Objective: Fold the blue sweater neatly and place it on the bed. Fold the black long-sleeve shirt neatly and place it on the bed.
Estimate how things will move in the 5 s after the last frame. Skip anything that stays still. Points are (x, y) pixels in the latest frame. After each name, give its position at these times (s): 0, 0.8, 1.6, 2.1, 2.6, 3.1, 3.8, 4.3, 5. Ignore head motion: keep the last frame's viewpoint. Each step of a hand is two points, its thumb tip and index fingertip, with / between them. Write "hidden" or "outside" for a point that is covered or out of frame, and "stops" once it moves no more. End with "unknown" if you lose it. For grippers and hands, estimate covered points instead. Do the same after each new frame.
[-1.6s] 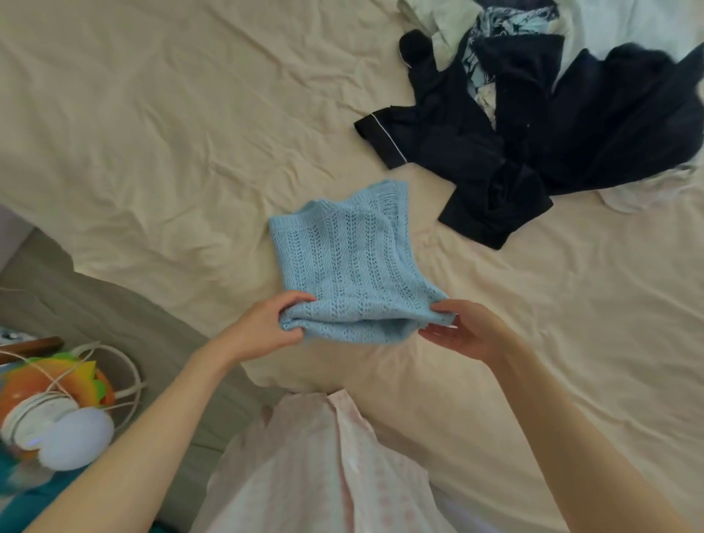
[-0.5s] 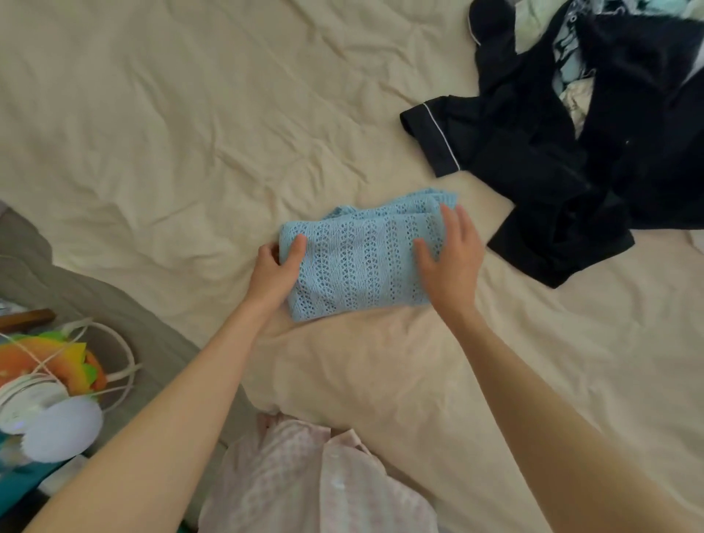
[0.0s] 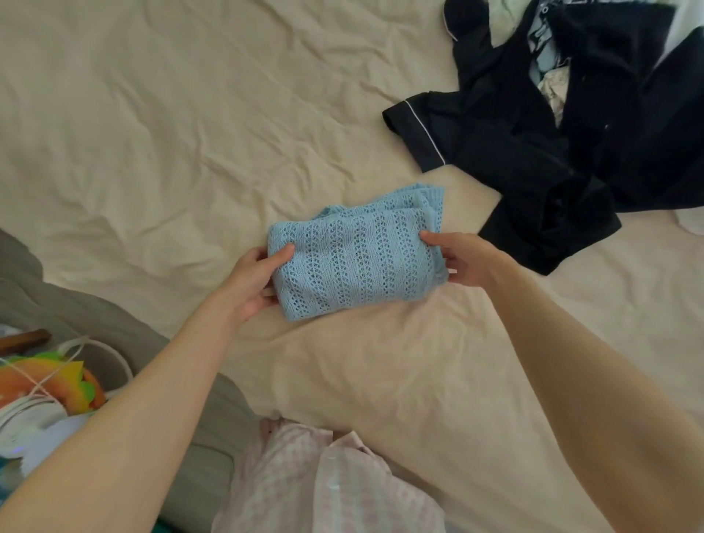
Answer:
light blue knit sweater: (357, 256) (369, 277) outside outside outside outside outside outside outside
left hand: (295, 247)/(289, 248) (289, 250)/(282, 225) outside outside outside outside outside outside unknown
right hand: (414, 239)/(421, 247) (462, 294)/(464, 284) outside outside outside outside outside outside unknown

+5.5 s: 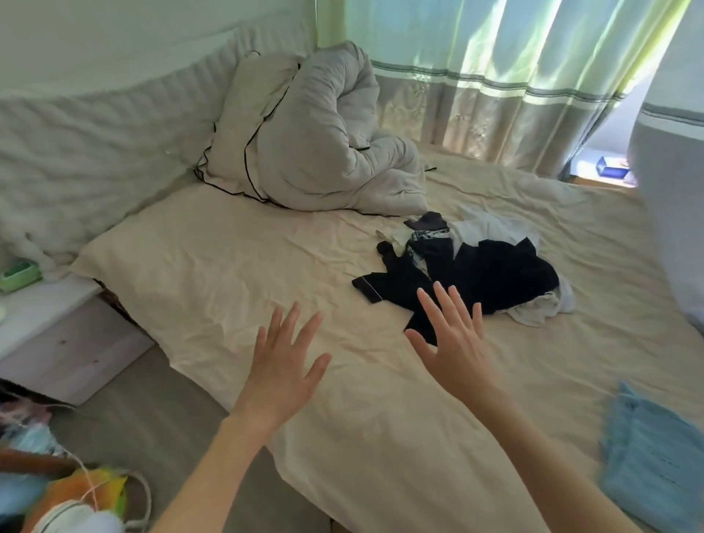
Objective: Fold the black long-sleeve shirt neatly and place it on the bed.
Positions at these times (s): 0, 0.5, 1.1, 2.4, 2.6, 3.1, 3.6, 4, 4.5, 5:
black long-sleeve shirt: (500, 273) (500, 273) (500, 273) (300, 229) (265, 228) (167, 224) (147, 229) (112, 213) (89, 247) (105, 256)
left hand: (326, 348)/(316, 302) (303, 285)/(303, 263) (351, 340)/(355, 321) (273, 148)/(275, 150) (225, 144)/(227, 141) (51, 94)/(51, 86) (143, 239)/(112, 214) (71, 197)/(60, 209) (25, 106)/(36, 118) (40, 136)/(48, 139)
right hand: (406, 326)/(419, 284) (384, 269)/(394, 249) (437, 269)/(452, 255) (292, 152)/(288, 153) (274, 209)/(271, 207) (197, 210)/(204, 220) (60, 113)/(70, 128) (51, 68)/(67, 85) (43, 176)/(37, 130) (42, 164)/(8, 120)

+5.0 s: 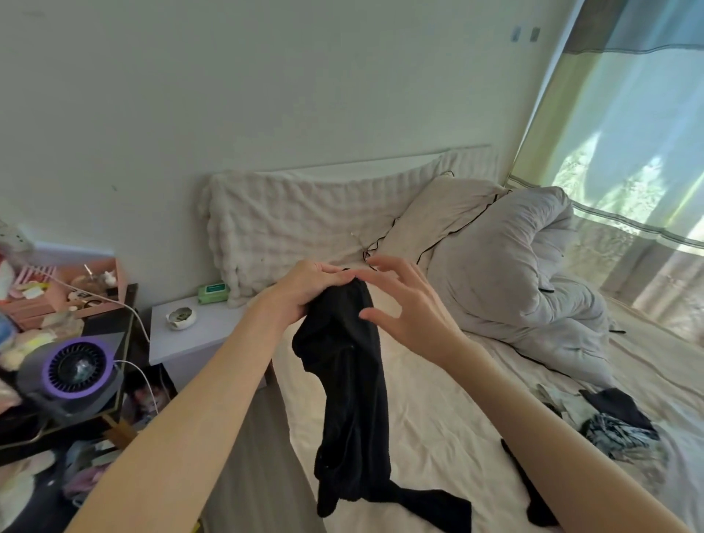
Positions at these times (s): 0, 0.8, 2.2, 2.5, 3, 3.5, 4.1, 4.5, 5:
black long-sleeve shirt: (352, 390) (377, 391) (429, 387) (448, 392) (458, 444) (466, 486) outside outside outside
left hand: (357, 276)/(361, 279) (386, 285)/(381, 278) (385, 304)/(387, 303) (352, 315)/(351, 309) (356, 354)/(359, 350) (364, 348)/(373, 351) (378, 414)/(385, 438) outside outside
right hand: (360, 309)/(354, 268) (395, 269)/(395, 270) (488, 269)/(499, 268) (522, 279)/(522, 276) (567, 359)/(547, 345) (601, 380)/(599, 393) outside outside outside

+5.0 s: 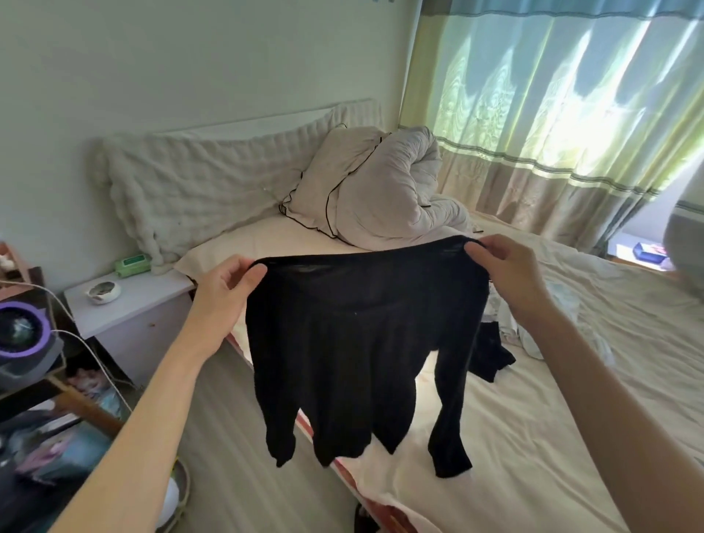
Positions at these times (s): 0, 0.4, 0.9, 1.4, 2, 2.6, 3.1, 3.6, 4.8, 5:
black long-sleeve shirt: (357, 346) (369, 355) (365, 362) (359, 302) (351, 317) (353, 339) (351, 349) (348, 346) (353, 356) (352, 351)
left hand: (266, 264)/(270, 275) (269, 263)/(267, 263) (261, 236)/(255, 237) (297, 198)/(290, 201) (318, 252)/(309, 254) (320, 338)/(311, 335) (321, 387)/(317, 392) (285, 380)/(278, 384) (291, 452)/(287, 452) (301, 422)/(301, 420)
right hand: (464, 244)/(463, 253) (489, 241)/(483, 250) (499, 225)/(501, 235) (432, 196)/(434, 202) (384, 256)/(383, 260) (392, 339)/(396, 340) (391, 394)/(396, 403) (426, 389)/(425, 393) (425, 412)/(431, 408) (402, 384)/(405, 376)

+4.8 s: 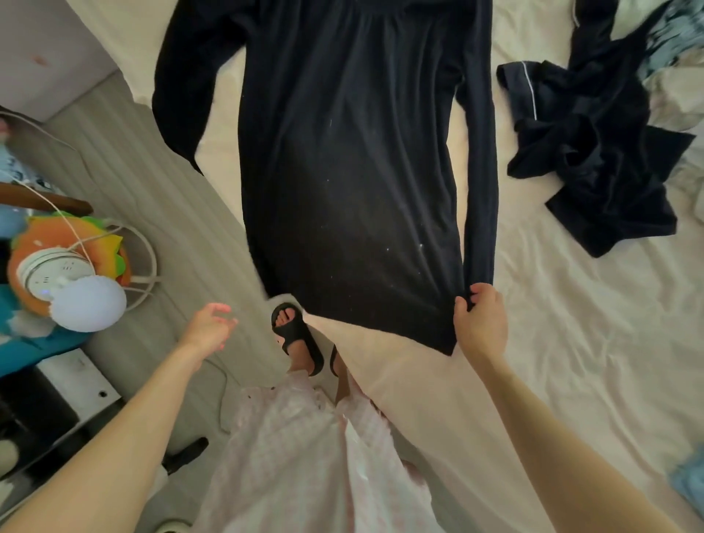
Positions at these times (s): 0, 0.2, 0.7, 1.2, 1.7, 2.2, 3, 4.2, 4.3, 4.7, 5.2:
black long-sleeve shirt: (352, 165) (352, 155) (351, 135) (347, 92) (342, 89) (290, 38) (352, 123) (355, 144) (355, 138) (359, 133) (341, 95)
left hand: (233, 320)/(230, 311) (246, 281)/(247, 274) (187, 65)/(177, 46) outside (167, 64)/(167, 59) outside (254, 106)/(254, 104) (346, 188)/(343, 187) (330, 162)/(323, 158) (259, 61)/(258, 64) (250, 45)/(246, 35)
right hand: (462, 297)/(473, 286) (438, 250)/(447, 229) (295, 97)/(302, 65) (264, 90)/(259, 34) (262, 85)/(249, 31) (281, 47)/(274, 48) (367, 174)/(373, 160) (458, 228)/(476, 226) (461, 204)/(480, 198) (361, 40)/(368, 36) outside

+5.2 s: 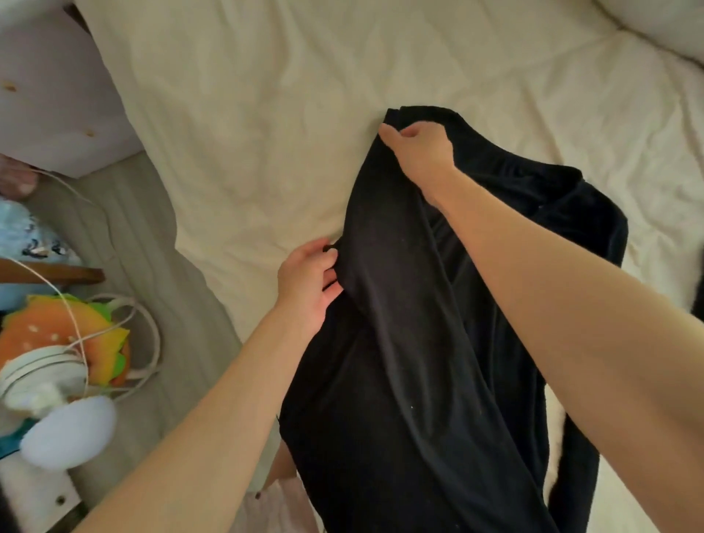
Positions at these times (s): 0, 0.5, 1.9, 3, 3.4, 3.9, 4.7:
black long-sleeve shirt: (435, 341) (430, 341) (422, 341) (490, 416) (445, 369) (449, 357) (470, 350)
left hand: (336, 255)/(332, 237) (311, 270)/(304, 266) (437, 460)/(446, 416) (488, 529)/(490, 520) (522, 320)/(513, 297) (456, 271)/(452, 268) (543, 258)/(527, 232)
right hand: (384, 125)/(388, 140) (418, 179)/(420, 174) (557, 494)/(567, 503) (588, 420)/(556, 418) (550, 349)/(540, 349) (534, 341)/(533, 343) (576, 331)/(560, 326)

